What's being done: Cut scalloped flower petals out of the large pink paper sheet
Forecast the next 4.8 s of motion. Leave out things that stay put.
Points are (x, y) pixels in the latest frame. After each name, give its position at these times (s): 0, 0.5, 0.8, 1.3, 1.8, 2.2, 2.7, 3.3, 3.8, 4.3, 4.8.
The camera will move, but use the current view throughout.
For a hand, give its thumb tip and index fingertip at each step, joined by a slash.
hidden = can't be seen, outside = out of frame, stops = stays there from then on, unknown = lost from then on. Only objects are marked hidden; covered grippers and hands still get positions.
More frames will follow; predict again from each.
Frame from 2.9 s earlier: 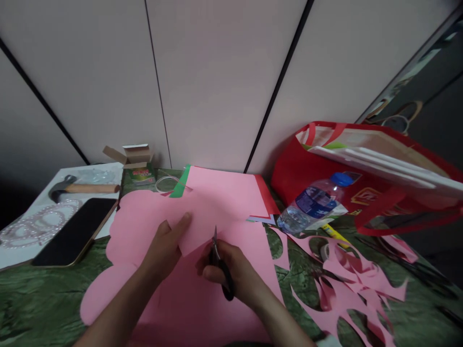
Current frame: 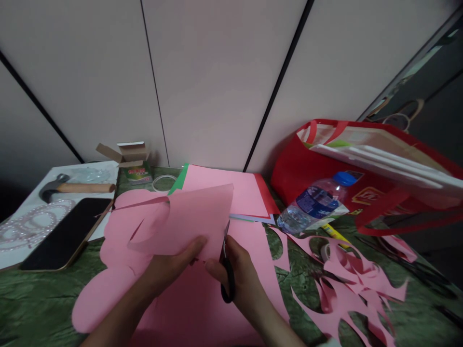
right hand: (204, 261)/(207, 248) (203, 259)/(208, 251) (203, 260)/(209, 253) (204, 256)/(209, 256) (206, 255)/(209, 256) (206, 254)/(210, 257) (205, 256)/(208, 250) (204, 258)/(206, 246) (203, 259)/(208, 248) (204, 258)/(208, 251) (205, 256)/(210, 256)

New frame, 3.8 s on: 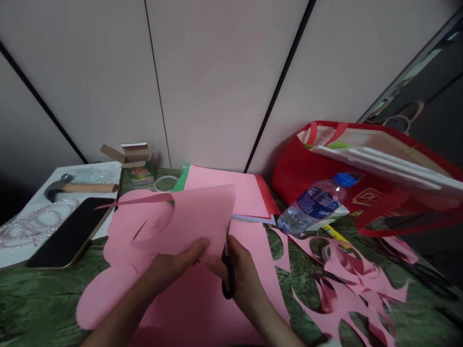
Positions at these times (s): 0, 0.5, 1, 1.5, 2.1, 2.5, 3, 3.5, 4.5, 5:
left hand: (206, 238)/(195, 254) (205, 237)/(195, 255) (205, 238)/(193, 256) (205, 239)/(194, 257) (204, 236)/(192, 256) (204, 236)/(193, 255) (202, 235)/(194, 253) (200, 234)/(194, 249) stops
right hand: (205, 257)/(209, 247) (206, 256)/(209, 250) (207, 254)/(211, 255) stops

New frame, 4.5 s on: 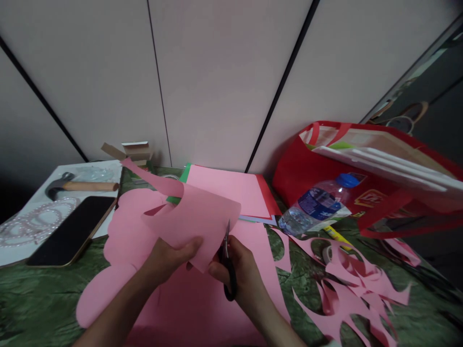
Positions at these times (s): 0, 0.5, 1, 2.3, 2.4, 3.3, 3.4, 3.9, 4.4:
partly cut pink paper sheet: (195, 222) (195, 222) (195, 221) (193, 220) (193, 220) (194, 218) (193, 215) (195, 216) (204, 217)
left hand: (204, 237)/(196, 244) (202, 238)/(195, 246) (199, 237)/(192, 249) (194, 232)/(189, 232) (193, 232)/(190, 227) (218, 247)/(224, 270) (212, 239)/(217, 246) (201, 233)/(197, 233) (208, 232)/(206, 234)

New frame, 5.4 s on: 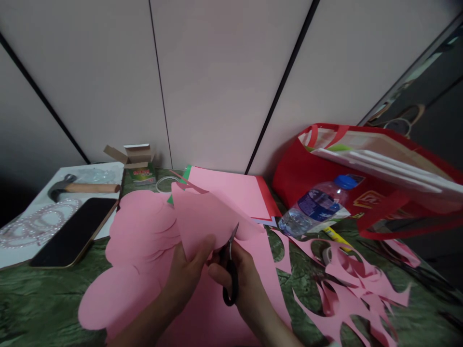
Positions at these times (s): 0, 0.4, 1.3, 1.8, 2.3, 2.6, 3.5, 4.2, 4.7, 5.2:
partly cut pink paper sheet: (206, 219) (206, 218) (207, 218) (207, 216) (207, 215) (207, 215) (206, 213) (212, 214) stops
left hand: (213, 235)/(213, 236) (212, 235)/(211, 233) (214, 234)/(215, 240) (211, 233)/(208, 235) (211, 230)/(208, 238) (210, 230)/(208, 239) (206, 227)/(210, 239) (210, 231)/(218, 241) (213, 234)/(214, 239) (209, 231)/(212, 234)
right hand: (207, 267)/(215, 257) (209, 261)/(217, 258) (212, 257)/(220, 261) (210, 259)/(219, 265) (209, 259)/(218, 267) (211, 259)/(219, 267) (209, 263)/(214, 266) (209, 262)/(214, 265) (211, 261)/(214, 256) (211, 262)/(215, 258)

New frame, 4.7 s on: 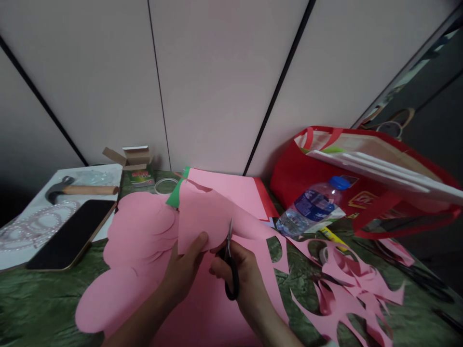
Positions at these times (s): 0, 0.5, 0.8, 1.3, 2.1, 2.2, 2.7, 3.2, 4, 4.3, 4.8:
partly cut pink paper sheet: (214, 217) (213, 216) (212, 216) (210, 216) (209, 215) (209, 216) (210, 223) (210, 224) stops
left hand: (211, 234)/(212, 240) (207, 231)/(210, 235) (204, 233)/(206, 231) (201, 232)/(204, 235) (197, 230)/(202, 225) (199, 230)/(203, 233) (209, 234)/(206, 233) (206, 236)/(196, 226) (204, 237)/(195, 237) (204, 236)/(195, 236) (201, 238)/(192, 242)
right hand: (209, 261)/(212, 257) (209, 262)/(213, 259) (209, 263)/(214, 263) (209, 266)/(213, 268) (205, 271)/(211, 273) (204, 271)/(211, 274) (204, 269)/(210, 264) (203, 274)/(213, 266) (203, 272)/(212, 266) (203, 271)/(212, 266) (202, 273)/(210, 270)

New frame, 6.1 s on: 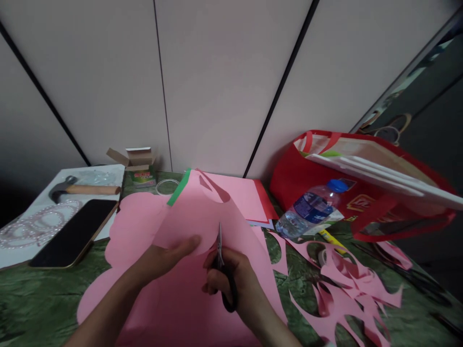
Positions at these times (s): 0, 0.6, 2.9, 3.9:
black-handled scissors: (223, 268) (227, 264) (229, 263) (234, 254)
partly cut pink paper sheet: (208, 227) (215, 228) (211, 229) (197, 252)
left hand: (197, 235)/(186, 245) (203, 237)/(192, 247) (201, 236)/(193, 244) (184, 220)/(170, 239)
right hand: (204, 274)/(208, 269) (207, 271)/(210, 261) (208, 269)/(215, 264) (222, 253)/(217, 249)

